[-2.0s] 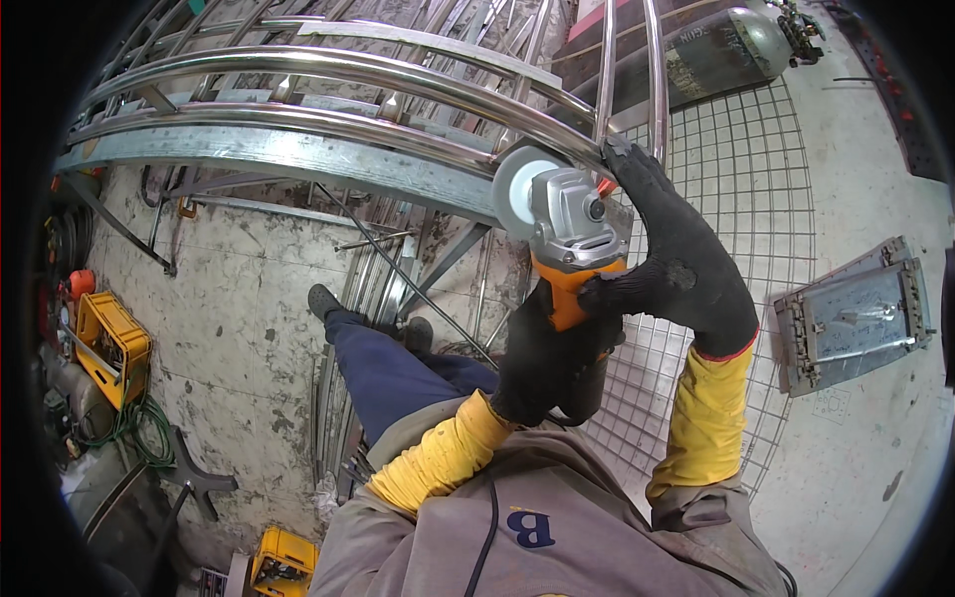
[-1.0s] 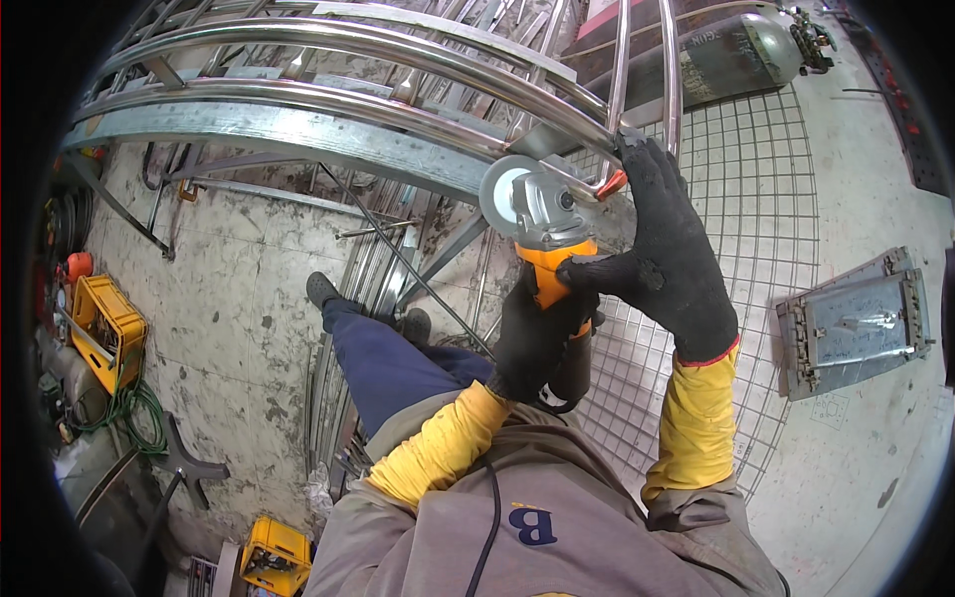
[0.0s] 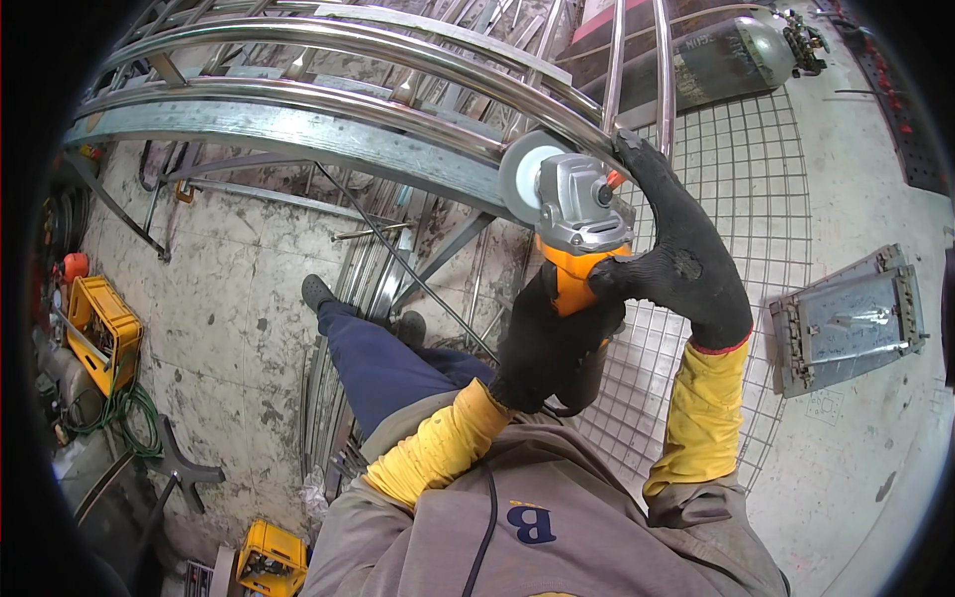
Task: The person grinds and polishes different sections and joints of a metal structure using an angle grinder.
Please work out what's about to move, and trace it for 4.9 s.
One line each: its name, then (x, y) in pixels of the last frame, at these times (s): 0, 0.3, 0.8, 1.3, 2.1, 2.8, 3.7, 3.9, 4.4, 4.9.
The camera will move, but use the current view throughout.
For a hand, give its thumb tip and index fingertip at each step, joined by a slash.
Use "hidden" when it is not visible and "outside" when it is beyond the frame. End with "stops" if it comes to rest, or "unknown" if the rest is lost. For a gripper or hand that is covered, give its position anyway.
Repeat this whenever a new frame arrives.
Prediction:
orange angle grinder: (580, 264) (565, 263) (545, 260) (563, 259) (547, 258) (549, 257) (551, 259) (537, 257) (523, 253) (533, 255)
left hand: (610, 306)/(607, 280) (593, 300)/(592, 280) (572, 289)/(573, 275) (590, 297)/(591, 274) (573, 295)/(573, 273) (575, 294)/(575, 271) (577, 298)/(578, 277) (564, 291)/(566, 273) (550, 286)/(551, 270) (561, 293)/(561, 272)
right hand: (587, 279)/(622, 145) (573, 273)/(615, 143) (564, 264)/(611, 135) (581, 274)/(619, 140) (567, 267)/(613, 141) (576, 270)/(616, 139) (577, 274)/(616, 140) (566, 267)/(610, 140) (557, 254)/(608, 133) (559, 265)/(611, 132)

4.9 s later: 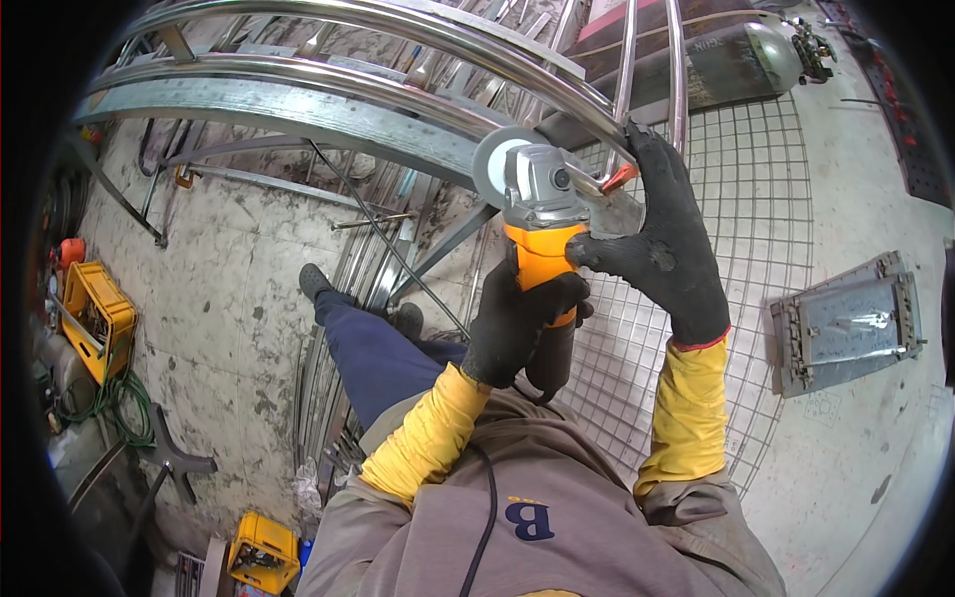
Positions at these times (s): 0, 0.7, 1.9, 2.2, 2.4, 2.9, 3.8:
orange angle grinder: (545, 245) (569, 249) (553, 244) (562, 245) (550, 246) (540, 248) (551, 250)
left hand: (573, 284)/(572, 263) (587, 292)/(592, 262) (574, 285)/(574, 265) (581, 287)/(584, 263) (574, 286)/(575, 266) (563, 285)/(562, 268) (576, 291)/(575, 274)

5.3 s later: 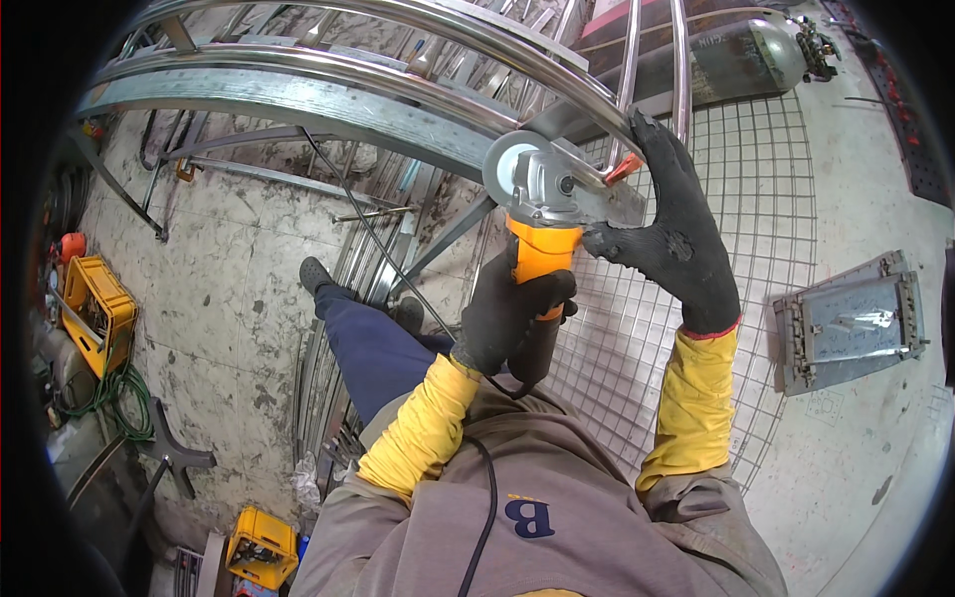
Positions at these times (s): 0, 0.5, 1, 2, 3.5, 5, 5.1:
orange angle grinder: (545, 243) (581, 249) (547, 244) (562, 247) (227, 406) (253, 395) (258, 396)
left hand: (566, 282)/(565, 269) (598, 297)/(597, 273) (567, 284)/(565, 270) (579, 297)/(577, 272) (251, 421)/(249, 372) (280, 414)/(274, 366) (286, 415)/(278, 365)
right hand: (580, 252)/(637, 118) (595, 256)/(641, 120) (584, 252)/(638, 116) (593, 252)/(639, 120) (662, 223)/(663, 171) (516, 290)/(487, 288) (519, 291)/(490, 288)

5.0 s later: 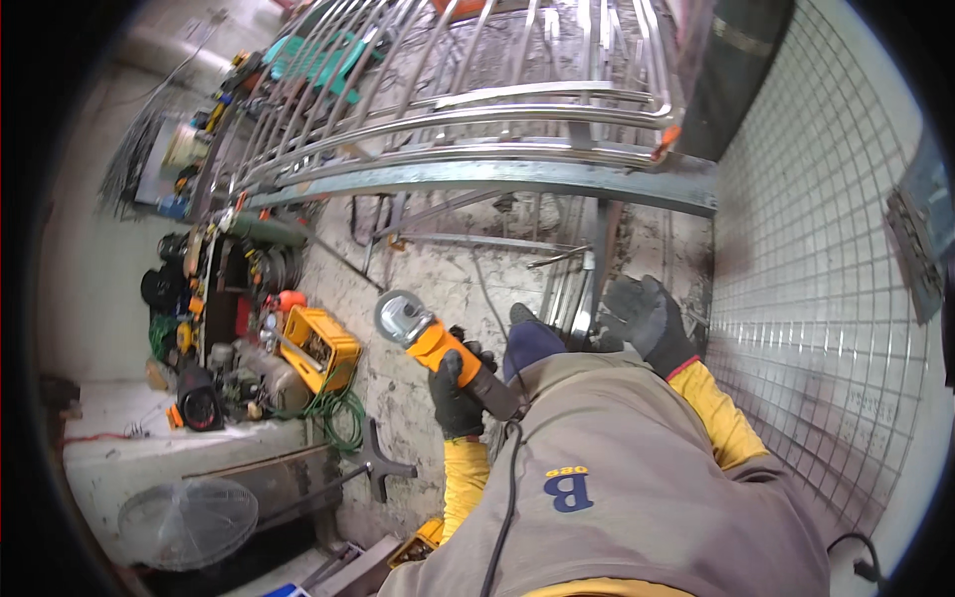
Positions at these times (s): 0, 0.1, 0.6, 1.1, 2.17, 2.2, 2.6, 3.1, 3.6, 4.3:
orange angle grinder: (436, 348) (439, 348) (437, 348) (419, 338) (280, 177) (283, 171) (320, 116) (453, 117) (499, 135) (536, 135)
left hand: (450, 357)/(456, 335) (454, 357)/(458, 335) (453, 356)/(458, 334) (434, 346)/(440, 327) (272, 185)/(304, 172) (274, 178)/(306, 165) (306, 120)/(347, 117) (434, 108)/(454, 114) (474, 125)/(491, 150) (508, 121)/(515, 144)
right hand: (646, 278)/(622, 281) (650, 279)/(626, 281) (648, 277)/(625, 281) (642, 256)/(617, 259) (693, 96)/(716, 92) (695, 97)/(719, 93) (690, 107)/(712, 102) (681, 107)/(697, 93) stops

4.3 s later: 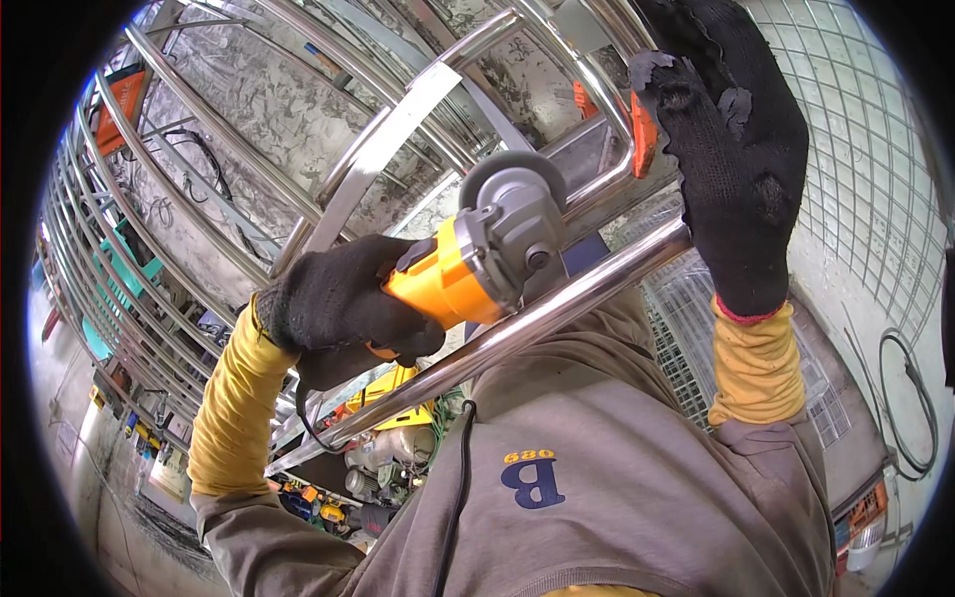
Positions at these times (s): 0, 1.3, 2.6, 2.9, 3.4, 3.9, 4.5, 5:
orange angle grinder: (448, 278) (312, 312) (285, 36) (385, 19) (339, 95) (226, 394) (296, 451) (440, 108)
small gray wrapped lump of polishing compound: hidden hidden (488, 361) (440, 375) (425, 413) (462, 534) (532, 469) (639, 340)
left hand: (427, 343)/(439, 307) (387, 364)/(337, 306) (504, 381)/(480, 362) (455, 377)/(440, 372) (427, 417)/(429, 406) (470, 547)/(471, 529) (556, 489)/(542, 445) (658, 402)/(651, 343)
right hand: (672, 83)/(676, 0) (415, 396)/(373, 346) (293, 89)/(384, 35) (417, 45)/(408, 58) (367, 146)/(362, 117) (246, 459)/(238, 339) (395, 533)/(314, 326) (591, 219)/(496, 108)

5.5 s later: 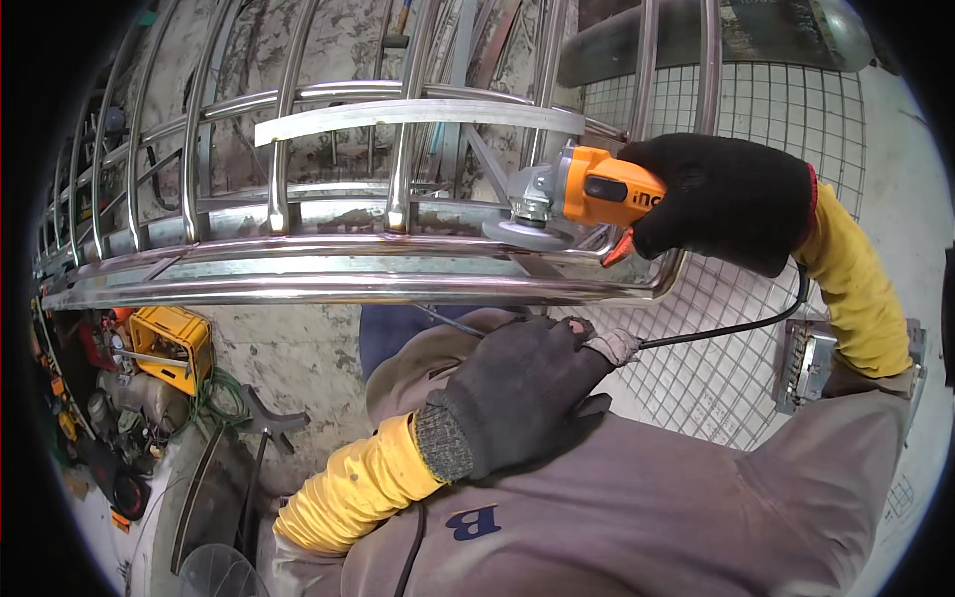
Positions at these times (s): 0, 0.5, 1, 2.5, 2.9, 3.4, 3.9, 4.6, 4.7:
orange angle grinder: (609, 190) (608, 205) (591, 196) (614, 197) (619, 195) (597, 196) (556, 188) (622, 206) (622, 206)
small gray wrapped lump of polishing compound: (612, 345) (610, 353) (602, 349) (619, 347) (618, 350) (616, 358) (611, 371) stops
left hand: (595, 406)/(620, 343) (594, 412)/(619, 353) (594, 413)/(595, 361) (610, 408)/(623, 343) (612, 412)/(627, 341) (606, 420)/(624, 346) (600, 432)/(615, 368) (606, 428)/(626, 360) (604, 430)/(625, 362)
right hand: (656, 246)/(624, 191) (657, 248)/(625, 230) (634, 240)/(631, 212) (651, 239)/(647, 206) (657, 240)/(656, 212) (634, 241)/(644, 217) (613, 245)/(602, 212) (661, 258)/(662, 223) (659, 260)/(658, 225)

